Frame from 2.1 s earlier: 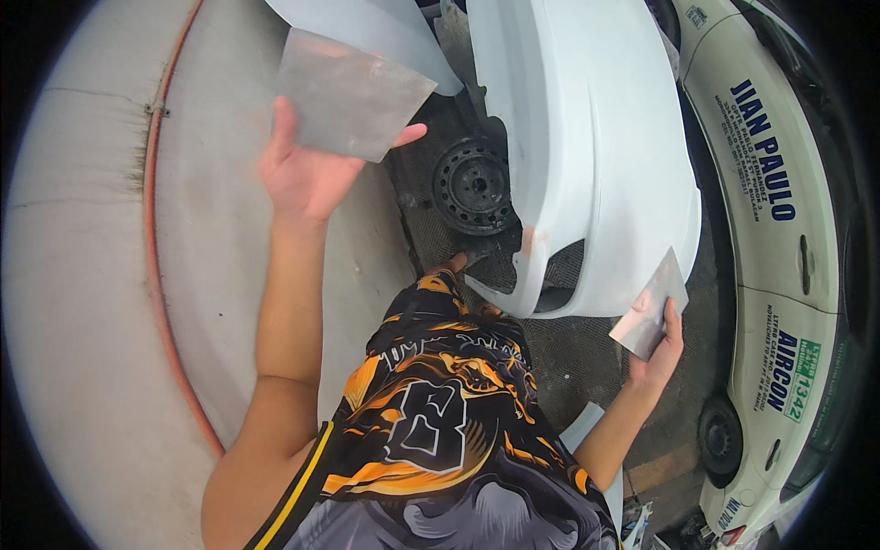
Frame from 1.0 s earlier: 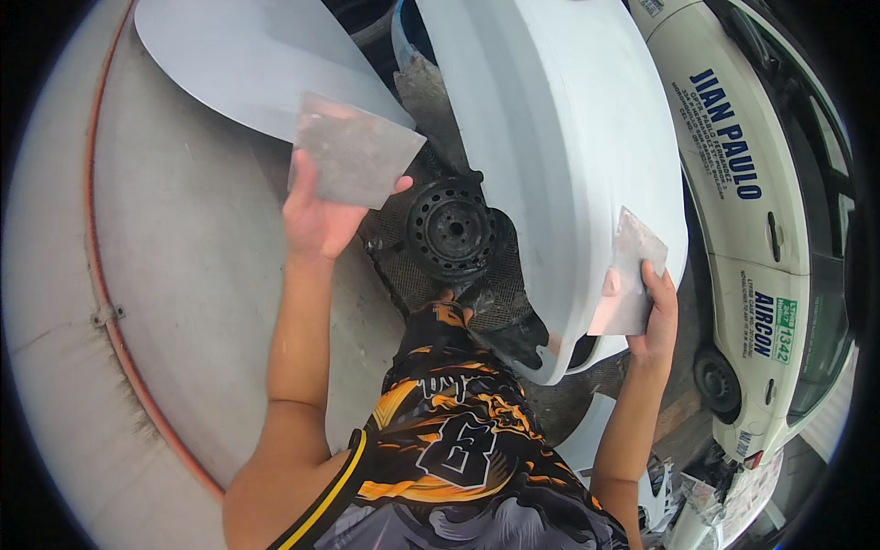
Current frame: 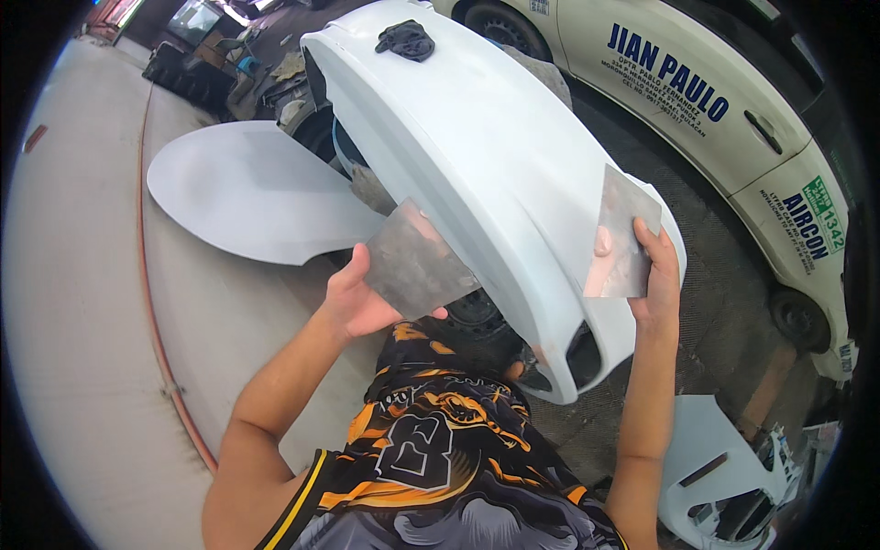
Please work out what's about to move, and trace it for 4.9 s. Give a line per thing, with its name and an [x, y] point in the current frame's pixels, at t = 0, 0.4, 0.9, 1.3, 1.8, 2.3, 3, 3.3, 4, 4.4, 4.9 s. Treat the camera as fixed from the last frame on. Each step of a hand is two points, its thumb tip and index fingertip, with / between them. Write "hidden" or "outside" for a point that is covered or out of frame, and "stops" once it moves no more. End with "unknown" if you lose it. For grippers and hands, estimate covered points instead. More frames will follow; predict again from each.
flat metal putty spreader: [417, 261] [373, 186] [370, 173] [383, 122] [385, 124] [388, 120] [371, 149] [377, 172] [386, 171] [391, 184] [371, 144]
flat metal putty spreader: [622, 235] [462, 190] [522, 157] [544, 163] [551, 167] [551, 167] [482, 152] [445, 182] [470, 195] [454, 191] [589, 271]
left hand: [356, 242]/[426, 223] [343, 228]/[384, 201] [348, 194]/[382, 176] [369, 150]/[399, 124] [375, 146]/[405, 121] [377, 144]/[405, 119] [367, 173]/[381, 133] [357, 199]/[386, 174] [360, 193]/[398, 178] [359, 207]/[400, 199] [351, 171]/[396, 149]
right hand: [639, 220]/[626, 206] [472, 169]/[481, 162] [527, 132]/[531, 131] [559, 146]/[548, 142] [565, 148]/[550, 148] [568, 148]/[549, 150] [491, 130]/[493, 134] [458, 155]/[463, 159] [483, 173]/[498, 170] [472, 174]/[493, 169] [614, 258]/[608, 254]

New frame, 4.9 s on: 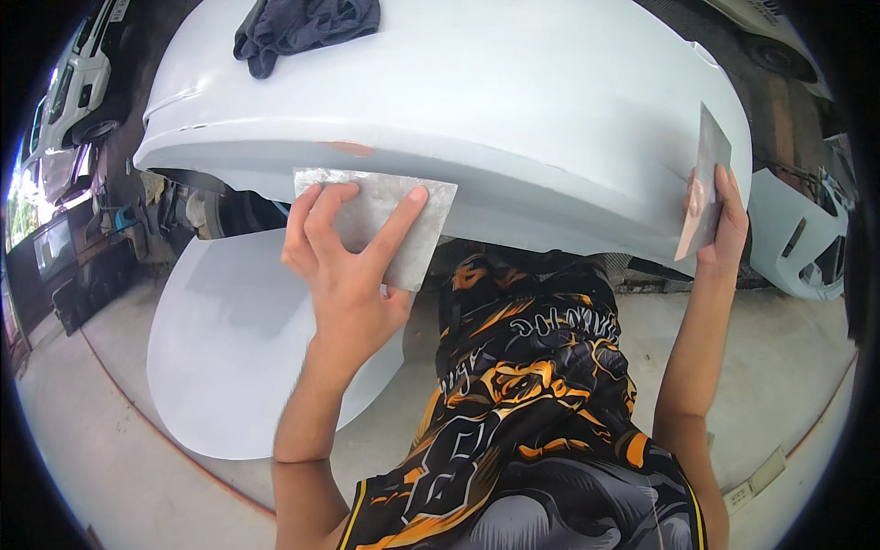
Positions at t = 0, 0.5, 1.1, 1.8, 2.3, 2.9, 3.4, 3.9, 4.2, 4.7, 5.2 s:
flat metal putty spreader: [371, 224] [386, 206] [389, 193] [431, 263] [492, 246] [333, 202] [333, 177] [336, 195] [425, 280] [338, 176] [335, 171]
flat metal putty spreader: [705, 184] [714, 185] [710, 180] [653, 220] [667, 217] [671, 222] [643, 246] [622, 246] [543, 235] [680, 128] [682, 126]
left hand: [378, 275]/[423, 206] [384, 256]/[438, 184] [385, 238]/[436, 183] [427, 303]/[469, 233] [499, 291]/[534, 210] [352, 242]/[378, 183] [339, 210]/[365, 163] [347, 232]/[381, 180] [399, 322]/[475, 305] [341, 208]/[373, 155] [340, 201]/[369, 150]
right hand: [727, 165]/[711, 154] [727, 167]/[711, 153] [723, 165]/[707, 150] [671, 185]/[640, 175] [682, 197]/[655, 176] [695, 193]/[659, 190] [664, 226]/[638, 218] [641, 225]/[624, 197] [565, 212]/[552, 170] [699, 116]/[678, 102] [695, 118]/[671, 104]

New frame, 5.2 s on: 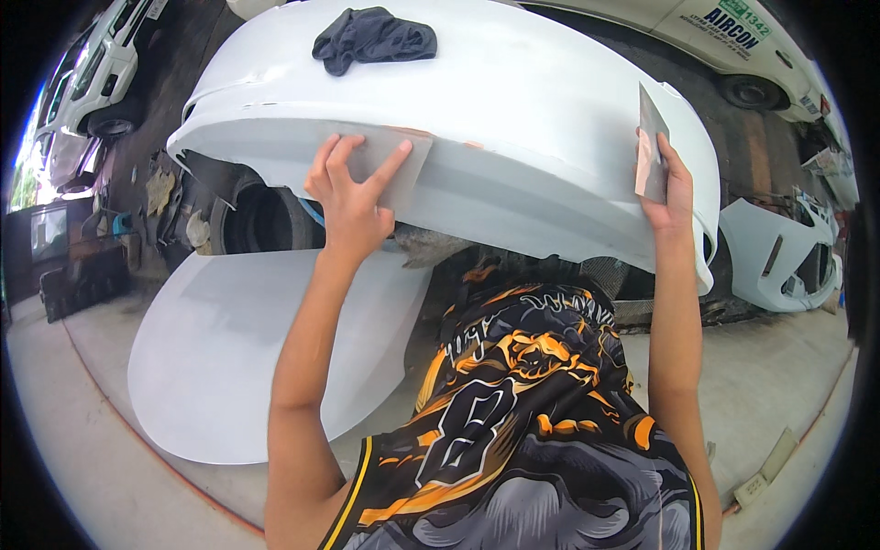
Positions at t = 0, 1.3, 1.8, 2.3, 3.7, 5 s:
flat metal putty spreader: [375, 169] [346, 197] [411, 203] [497, 290] [616, 303] [557, 227]
flat metal putty spreader: [652, 146] [639, 209] [625, 231] [630, 257] [678, 260] hidden
left hand: [372, 200]/[410, 152] [342, 190]/[330, 169] [406, 193]/[389, 175] [510, 323]/[544, 294] [596, 336]/[653, 300] [536, 250]/[594, 226]
right hand: [662, 136]/[642, 130] [656, 192]/[638, 179] [644, 216]/[629, 204] [642, 235]/[620, 229] [690, 246]/[673, 226] unknown

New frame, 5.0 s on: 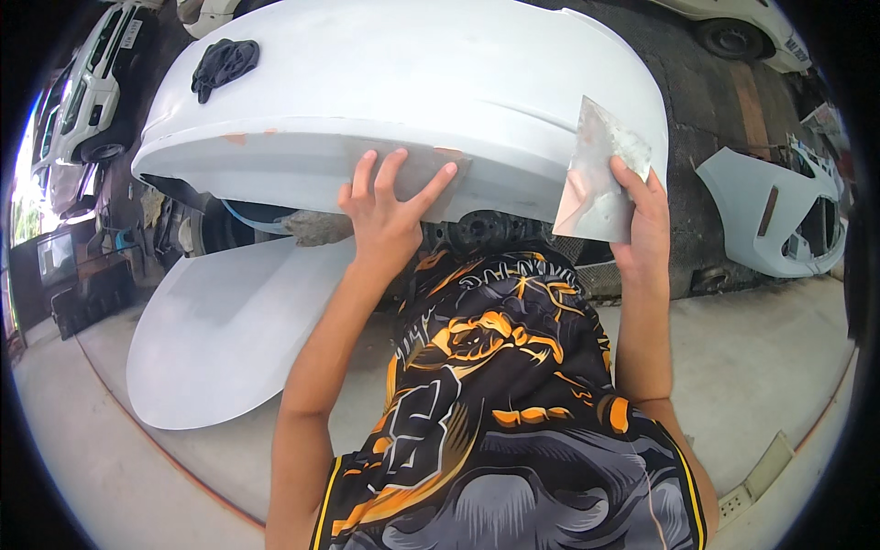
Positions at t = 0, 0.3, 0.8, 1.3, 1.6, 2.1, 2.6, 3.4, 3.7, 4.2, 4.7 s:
flat metal putty spreader: [404, 180] [463, 243] [398, 179] [395, 194] [492, 262] [411, 203] [490, 234] [548, 269] [481, 261] [309, 240] [295, 246]
flat metal putty spreader: hidden [552, 199] [602, 185] [587, 200] [526, 201] [620, 195] [601, 216] [573, 181] [565, 227] [744, 199] [704, 191]
left hand: [392, 207]/[446, 172] [436, 279]/[499, 246] [392, 202]/[442, 168] [390, 227]/[439, 181] [450, 293]/[519, 262] [413, 196]/[424, 189] [483, 267]/[543, 238] [530, 325]/[590, 304] [496, 300]/[530, 274] [286, 288]/[290, 198] [251, 304]/[275, 197]

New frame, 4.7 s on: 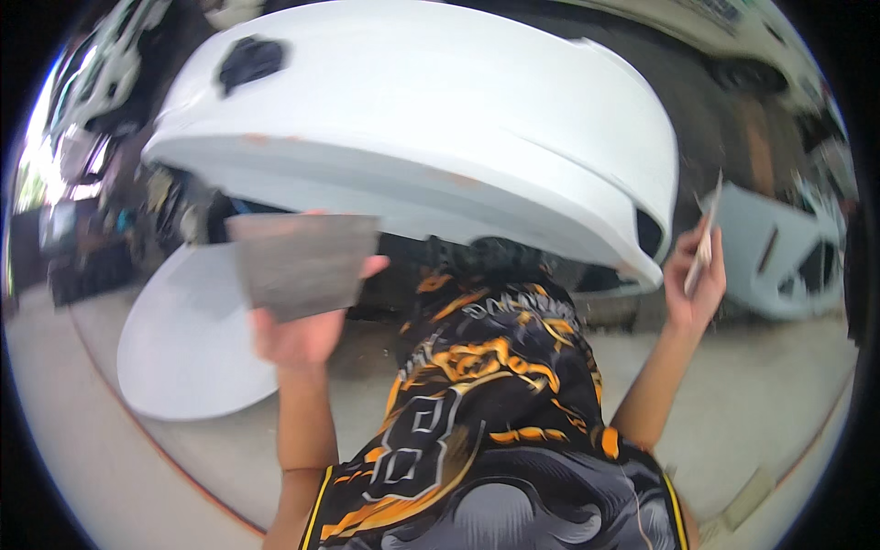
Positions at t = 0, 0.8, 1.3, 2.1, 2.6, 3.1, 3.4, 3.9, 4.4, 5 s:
flat metal putty spreader: [303, 264] [295, 251] [259, 252] [216, 216] [223, 162] [284, 162] [330, 161] [225, 199] [268, 226] [359, 232]
flat metal putty spreader: [704, 236] [620, 146] [594, 126] [608, 192] [686, 326] [589, 188] [442, 111] [527, 132] [518, 200] [522, 193]
left hand: [255, 317]/[286, 212] [319, 286]/[296, 224] [269, 284]/[260, 231] [227, 250]/[215, 197] [204, 199]/[212, 139] [300, 220]/[314, 156] [313, 223]/[371, 166] [233, 245]/[244, 162] [250, 266]/[273, 190] [381, 259]/[392, 240]
right hand: [718, 236]/[699, 214] [630, 122]/[607, 111] [605, 121]/[574, 100] [628, 181]/[603, 154] [702, 332]/[695, 304] [619, 173]/[603, 163] [455, 86]/[444, 100] [527, 85]/[499, 104] [508, 153]/[474, 170] [509, 147]/[472, 155]

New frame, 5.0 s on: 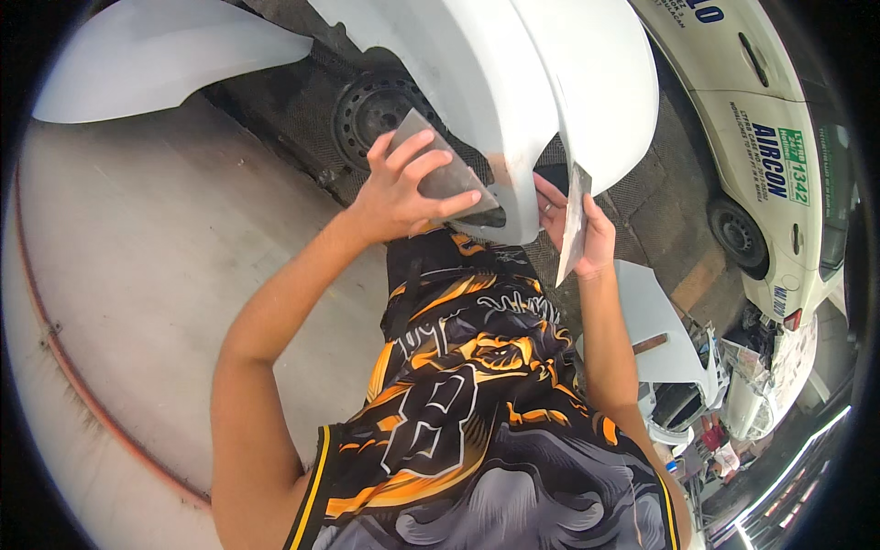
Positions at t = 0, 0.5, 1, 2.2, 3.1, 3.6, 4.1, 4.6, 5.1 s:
flat metal putty spreader: [439, 168] [460, 164] [463, 148] [449, 151] [456, 228] [493, 269] [488, 204] [490, 200] [486, 195]
flat metal putty spreader: [573, 223] [574, 219] [574, 218] [572, 217] [548, 232] [579, 214] [574, 226] stops
left hand: [440, 200]/[475, 200] [457, 190]/[489, 202] [455, 181]/[489, 188] [455, 178]/[491, 188] [438, 260]/[493, 244] [485, 290]/[531, 280] [475, 213]/[506, 195] [474, 210]/[508, 193] [470, 206]/[504, 190]
right hand: [591, 190]/[555, 165] [592, 194]/[560, 165] [592, 192]/[561, 166] [590, 193]/[561, 166] [567, 214]/[540, 203] [599, 203]/[586, 188] [589, 199]/[554, 173] [593, 195]/[556, 167] [593, 195]/[554, 166]

